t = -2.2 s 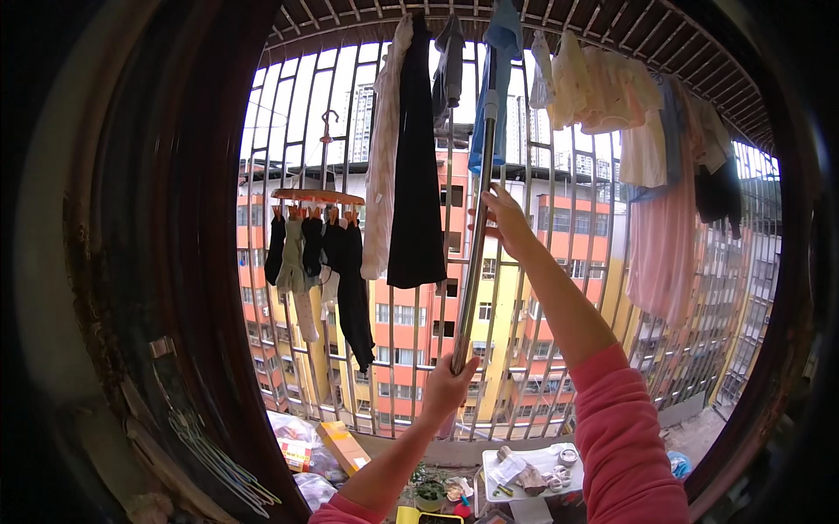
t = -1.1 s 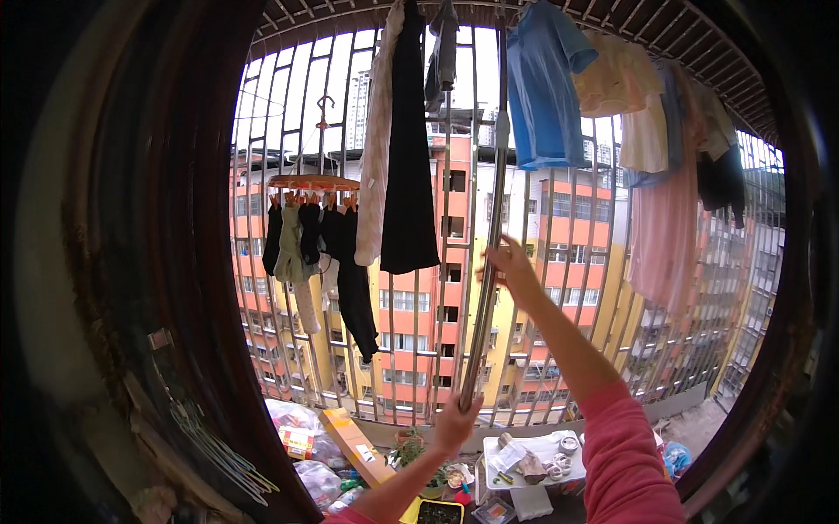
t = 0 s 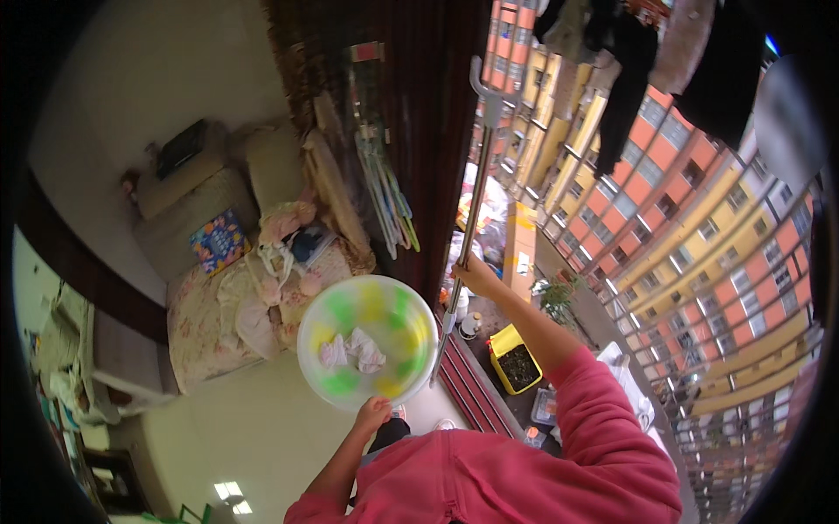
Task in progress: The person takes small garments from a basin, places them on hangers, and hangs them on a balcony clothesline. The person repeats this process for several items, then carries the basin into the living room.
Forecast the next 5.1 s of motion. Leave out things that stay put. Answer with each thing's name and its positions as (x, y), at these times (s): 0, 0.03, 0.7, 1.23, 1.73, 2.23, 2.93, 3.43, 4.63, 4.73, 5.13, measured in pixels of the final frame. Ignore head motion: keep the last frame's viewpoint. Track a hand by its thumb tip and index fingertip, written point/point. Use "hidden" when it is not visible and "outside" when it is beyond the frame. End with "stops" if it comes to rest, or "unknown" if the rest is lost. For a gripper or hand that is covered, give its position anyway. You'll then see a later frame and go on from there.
metal clothes pole with forked tip: (473, 223) (469, 224) (449, 207) (440, 211) stops
pale pink baby garment: (246, 308) (246, 308) (246, 308) (244, 304) (200, 298) (293, 469) outside outside outside outside outside
left hand: (390, 405)/(388, 402) (385, 410)/(383, 407) (300, 400)/(299, 400) (256, 317)/(247, 307) (184, 318)/(186, 295) outside (370, 505)/(384, 502) outside (474, 514)/(496, 512) outside (427, 515)/(438, 517)
right hand: (453, 266)/(457, 263) (451, 266)/(454, 264) (454, 277)/(460, 273) (376, 420)/(379, 420) (304, 382)/(304, 386) (329, 473)/(345, 442) outside outside outside outside outside

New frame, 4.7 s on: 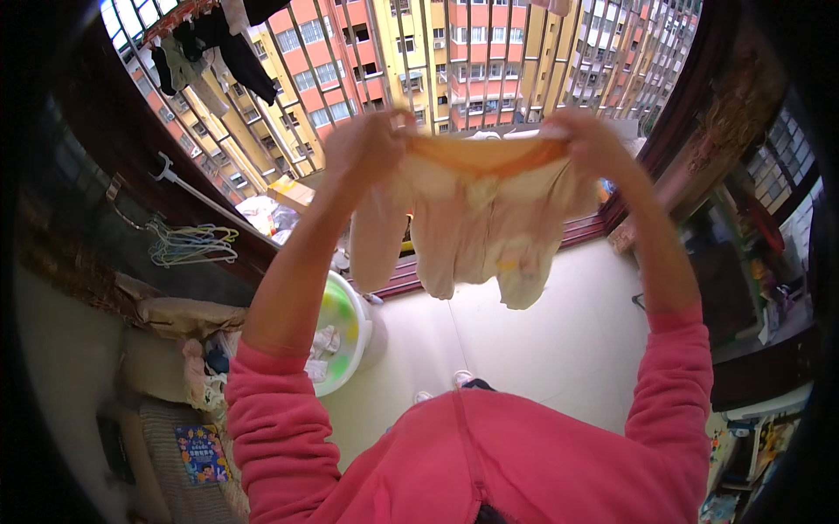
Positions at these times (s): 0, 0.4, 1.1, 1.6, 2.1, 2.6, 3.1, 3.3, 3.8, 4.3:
pale pink baby garment: (469, 210) (495, 277) (472, 256) (405, 212) (370, 189) (359, 177) (357, 165) (354, 174) (351, 185) (306, 241)
left hand: (400, 138)/(406, 119) (439, 280)/(449, 275) (394, 229)/(390, 217) (395, 211)/(392, 210) (384, 214)/(390, 219) (336, 198)/(329, 203) (311, 188)/(310, 180) (310, 196)/(312, 191) (343, 176)/(352, 181) (326, 201)/(338, 207)
right hand: (577, 151)/(556, 131) (550, 252)/(541, 249) (487, 207)/(478, 213) (416, 158)/(407, 163) (372, 126)/(362, 130) (348, 143)/(343, 145) (379, 117)/(372, 121) (376, 126)/(371, 128) (361, 165)/(354, 170) (221, 228)/(214, 229)

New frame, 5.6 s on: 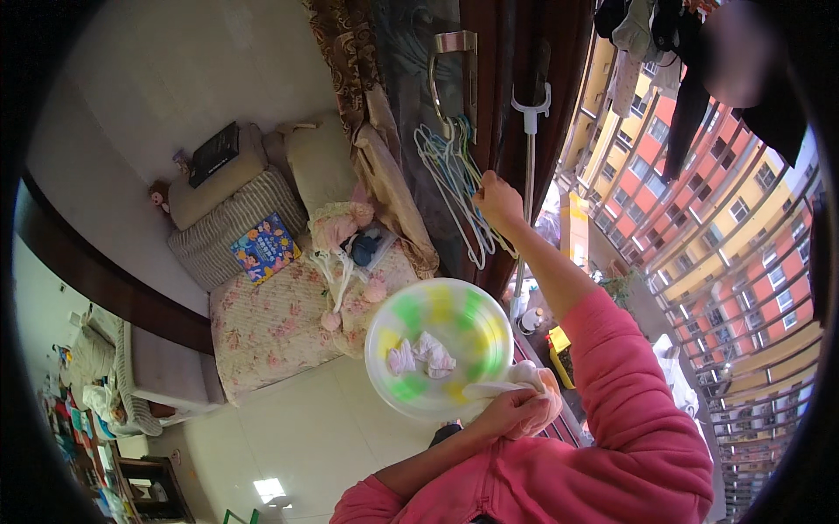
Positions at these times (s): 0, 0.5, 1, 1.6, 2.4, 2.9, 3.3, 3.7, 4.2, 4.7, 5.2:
right hand: (484, 193)/(489, 185) (467, 225)/(473, 197) (501, 212)/(497, 203) (498, 222)/(506, 236) (495, 227)/(497, 236) (495, 208)/(496, 207) (494, 210)/(488, 200) (465, 205)/(470, 188) (468, 185)/(472, 182) (478, 191)/(480, 185) (473, 207)/(477, 194)

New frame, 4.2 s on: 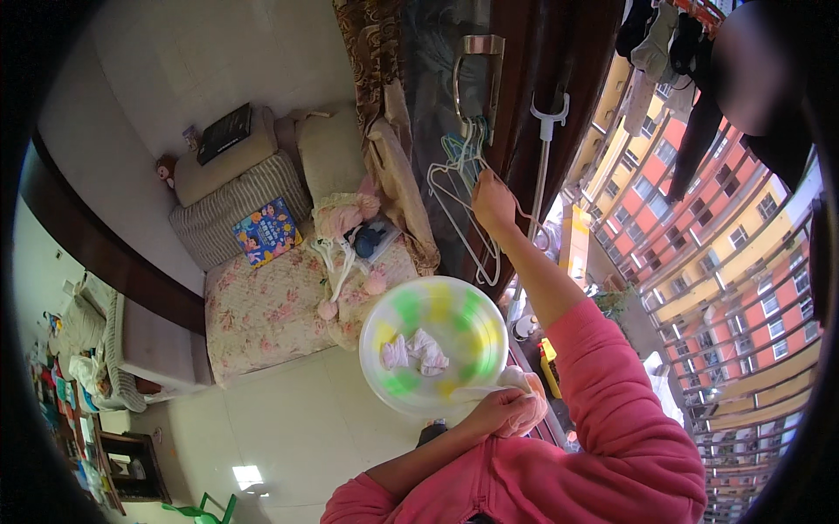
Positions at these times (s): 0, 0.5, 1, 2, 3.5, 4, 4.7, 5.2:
thin white clothes hanger: (505, 203) (491, 200) (500, 193) (513, 188) (492, 188) (487, 185) (493, 187) (516, 188)
right hand: (480, 185)/(484, 183) (488, 191)/(491, 187) (482, 207)/(487, 195) (538, 201)/(538, 196) (499, 193)/(496, 192) (482, 196)/(493, 191) (499, 173)/(508, 173) (547, 202)/(555, 201)

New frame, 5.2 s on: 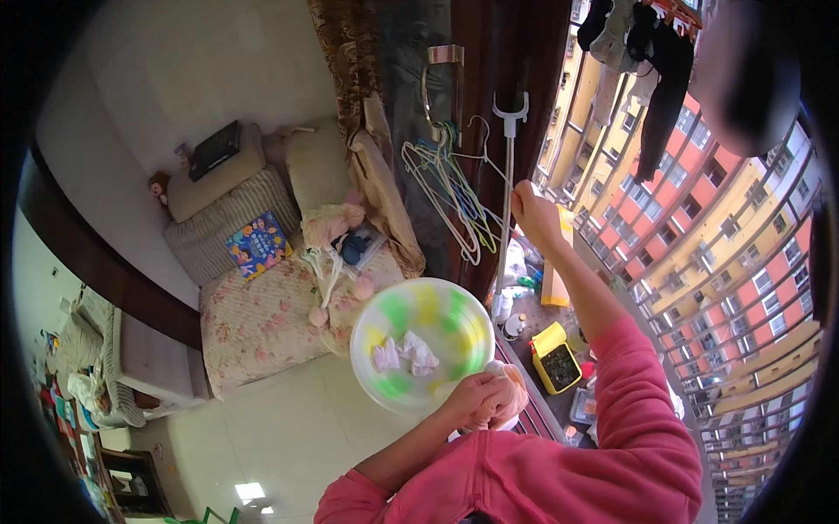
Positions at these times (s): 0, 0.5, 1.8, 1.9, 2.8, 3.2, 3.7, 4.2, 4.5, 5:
pale pink baby garment: (505, 392) (509, 396) (579, 361) (580, 362) (567, 334) (585, 330) (619, 354) (650, 368) (652, 365) (636, 343)
thin white clothes hanger: (482, 183) (578, 242) (546, 320) (561, 288) (584, 305) (597, 306) (626, 303) (656, 317) (670, 329) (637, 264)
left hand: (502, 380)/(506, 387) (498, 367)/(501, 374) (577, 286)/(573, 294) (576, 286)/(573, 294) (518, 246)/(517, 248) (568, 245)/(576, 228) (614, 272)/(624, 257) (639, 316)/(652, 295) (655, 308)/(668, 306) (609, 266)/(624, 256)
right hand: (513, 194)/(520, 192) (601, 276)/(608, 274) (609, 301)/(603, 319) (618, 302)/(611, 318) (627, 325)/(627, 329) (635, 334)/(638, 343) (632, 308)/(632, 319) (658, 313)/(657, 329) (682, 333)/(667, 332) (693, 309)/(694, 311)

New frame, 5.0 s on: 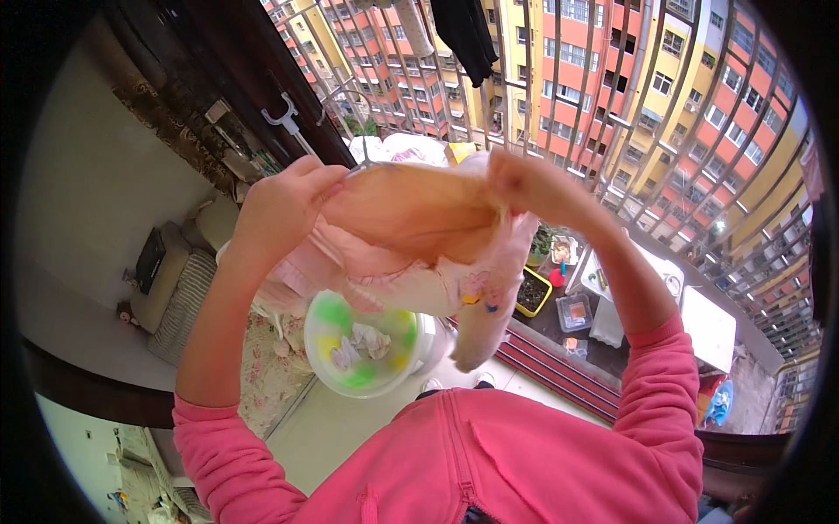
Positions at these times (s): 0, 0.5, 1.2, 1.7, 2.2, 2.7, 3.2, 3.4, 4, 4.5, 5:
metal clothes pole with forked tip: (307, 147) (307, 147) (307, 147) (307, 147) (307, 147) (307, 147) (307, 147) (307, 147) (307, 147) (267, 182) (296, 147)
pale pink baby garment: (419, 249) (409, 256) (369, 285) (346, 280) (357, 264) (372, 243) (421, 230) (428, 224) (432, 226) (440, 192) (490, 167)
thin white clothes hanger: (367, 177) (355, 201) (289, 234) (277, 233) (303, 189) (329, 177) (434, 149) (450, 137) (473, 143) (484, 125) (516, 120)
left hand: (325, 200)/(340, 182) (343, 215)/(350, 201) (247, 244)/(258, 224) (260, 258)/(264, 242) (282, 208)/(281, 192) (255, 209)/(256, 186) (310, 233)/(265, 185) (335, 270)/(308, 237) (326, 306)/(325, 293) (344, 198)/(335, 192) (324, 171)/(302, 171)
right hand: (500, 172)/(508, 173) (492, 182)/(496, 179) (451, 242)/(435, 223) (432, 199)/(443, 173) (328, 193)/(334, 166) (307, 161)/(341, 144) (400, 120)/(430, 124) (429, 96)/(465, 114) (461, 102)/(499, 111) (471, 92)/(503, 104) (510, 95)/(532, 106)

